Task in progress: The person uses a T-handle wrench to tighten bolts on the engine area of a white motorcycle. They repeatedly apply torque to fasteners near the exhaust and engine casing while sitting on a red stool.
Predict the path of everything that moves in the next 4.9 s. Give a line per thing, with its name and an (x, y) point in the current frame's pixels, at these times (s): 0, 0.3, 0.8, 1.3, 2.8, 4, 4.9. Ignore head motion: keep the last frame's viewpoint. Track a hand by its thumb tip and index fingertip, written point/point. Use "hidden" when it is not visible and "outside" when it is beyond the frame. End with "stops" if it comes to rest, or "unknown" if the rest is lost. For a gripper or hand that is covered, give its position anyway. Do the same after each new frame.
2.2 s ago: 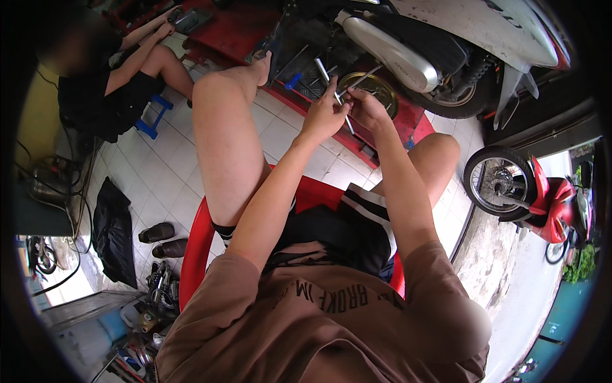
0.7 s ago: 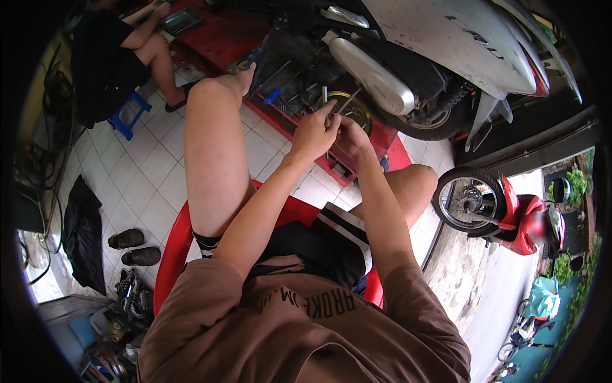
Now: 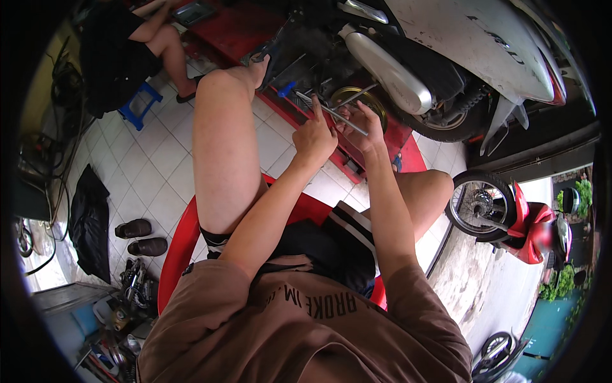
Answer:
metal T-handle wrench: (337, 111) (338, 114) (341, 112) (344, 110) (348, 110) (358, 109) (363, 107)
left hand: (331, 131)/(312, 99) (349, 137)/(339, 139) (351, 144)/(349, 142) (332, 126)/(326, 106) (336, 122)/(332, 127) (356, 154)/(362, 132) (356, 160)/(362, 139)
right hand: (360, 101)/(345, 104) (366, 101)/(346, 102) (370, 99)/(349, 99) (374, 99)/(352, 101) (359, 105)/(354, 107) (365, 100)/(363, 105) (367, 100)/(364, 101)

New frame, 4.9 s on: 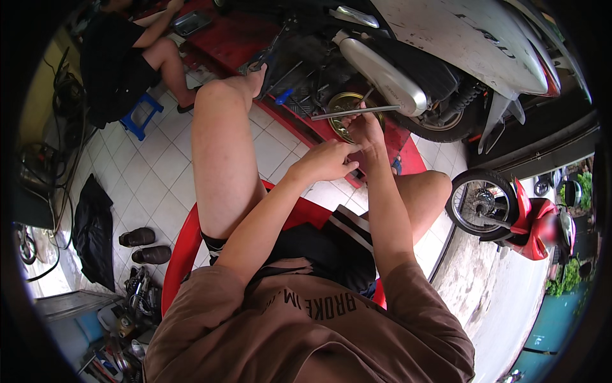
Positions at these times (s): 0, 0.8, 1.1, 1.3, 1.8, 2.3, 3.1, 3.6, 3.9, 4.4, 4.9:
left hand: (352, 163)/(357, 143) (352, 149)/(353, 115) (355, 147)/(350, 117) (348, 140)/(340, 111) (348, 143)/(343, 111) (353, 146)/(355, 120) (346, 141)/(337, 108) (345, 143)/(338, 110) (357, 143)/(354, 111) (355, 140)/(350, 110) (354, 141)/(357, 113)

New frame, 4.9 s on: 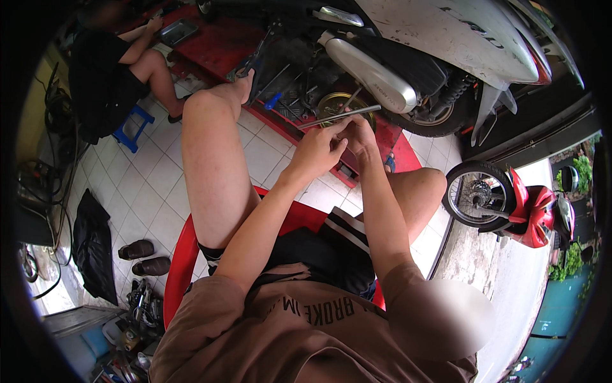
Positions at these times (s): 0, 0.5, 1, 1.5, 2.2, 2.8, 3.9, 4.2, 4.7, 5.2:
metal T-handle wrench: (342, 113) (340, 119) (337, 120) (345, 105) (342, 108) (338, 116) (343, 120) (346, 118) (353, 131) (351, 144)
left hand: (345, 142)/(347, 114) (347, 151)/(351, 130) (343, 144)/(340, 132) (342, 148)/(346, 111) (342, 150)/(342, 112) (346, 151)/(344, 115) (341, 143)/(343, 130) (340, 132)/(333, 130) (349, 139)/(348, 150) (346, 150)/(341, 164)
right hand: (347, 108)/(341, 108) (349, 107)/(342, 107) (346, 108)/(340, 109) (347, 107)/(343, 111) (345, 108)/(342, 112) (344, 109)/(341, 113) (348, 107)/(347, 114) (352, 109)/(352, 117) (362, 91)/(351, 94) (364, 86)/(357, 87)

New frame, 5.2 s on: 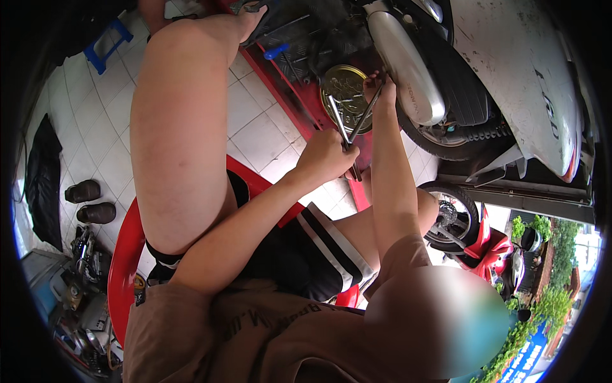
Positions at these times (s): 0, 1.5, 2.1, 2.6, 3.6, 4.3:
metal T-handle wrench: (353, 134) (341, 145) (340, 147) (343, 154) (355, 160) (355, 151)
left hand: (352, 148)/(340, 161) (336, 172)/(323, 172) (334, 177)/(322, 173) (334, 182)/(322, 179) (354, 190)/(337, 185) (306, 176)/(314, 166)
right hand: (386, 73)/(378, 71) (357, 97)/(353, 98) (359, 106)/(351, 105) (350, 114)/(345, 118) (424, 119)/(419, 117) (430, 117)/(421, 107)

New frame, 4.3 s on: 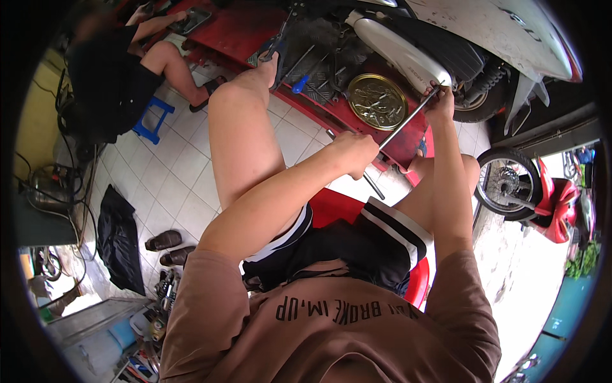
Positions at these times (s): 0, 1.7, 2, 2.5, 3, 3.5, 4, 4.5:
metal T-handle wrench: (387, 140) hidden hidden hidden hidden (312, 76) (312, 60) (307, 68)
left hand: (351, 169)/(355, 160) (321, 103)/(313, 110) (326, 93)/(315, 101) (329, 88)/(312, 99) (330, 83)/(307, 99) (339, 84)/(298, 98) (325, 61)/(287, 58) (330, 99)/(333, 84)
right hand: (440, 86)/(430, 82) (349, 34)/(346, 35) (355, 28)/(353, 29) (357, 22)/(354, 23) (357, 21)/(355, 22) (322, 62)/(318, 67) (306, 63)/(307, 67) (308, 63)/(305, 67)

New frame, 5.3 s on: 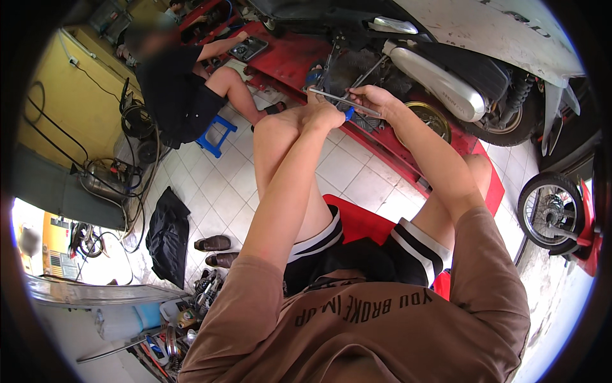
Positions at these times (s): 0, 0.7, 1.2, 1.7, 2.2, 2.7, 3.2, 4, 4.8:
metal T-handle wrench: (347, 98) (351, 101) (352, 91) (351, 99) (350, 99) (360, 93) (359, 93) (352, 97) (352, 99)
left hand: (340, 113)/(322, 100) (341, 123)/(328, 113) (358, 113)/(344, 89) (342, 123)/(329, 111) (343, 88)/(339, 98) (350, 88)/(352, 96) (353, 135)/(349, 118) (361, 114)/(348, 93) (359, 117)/(362, 121)

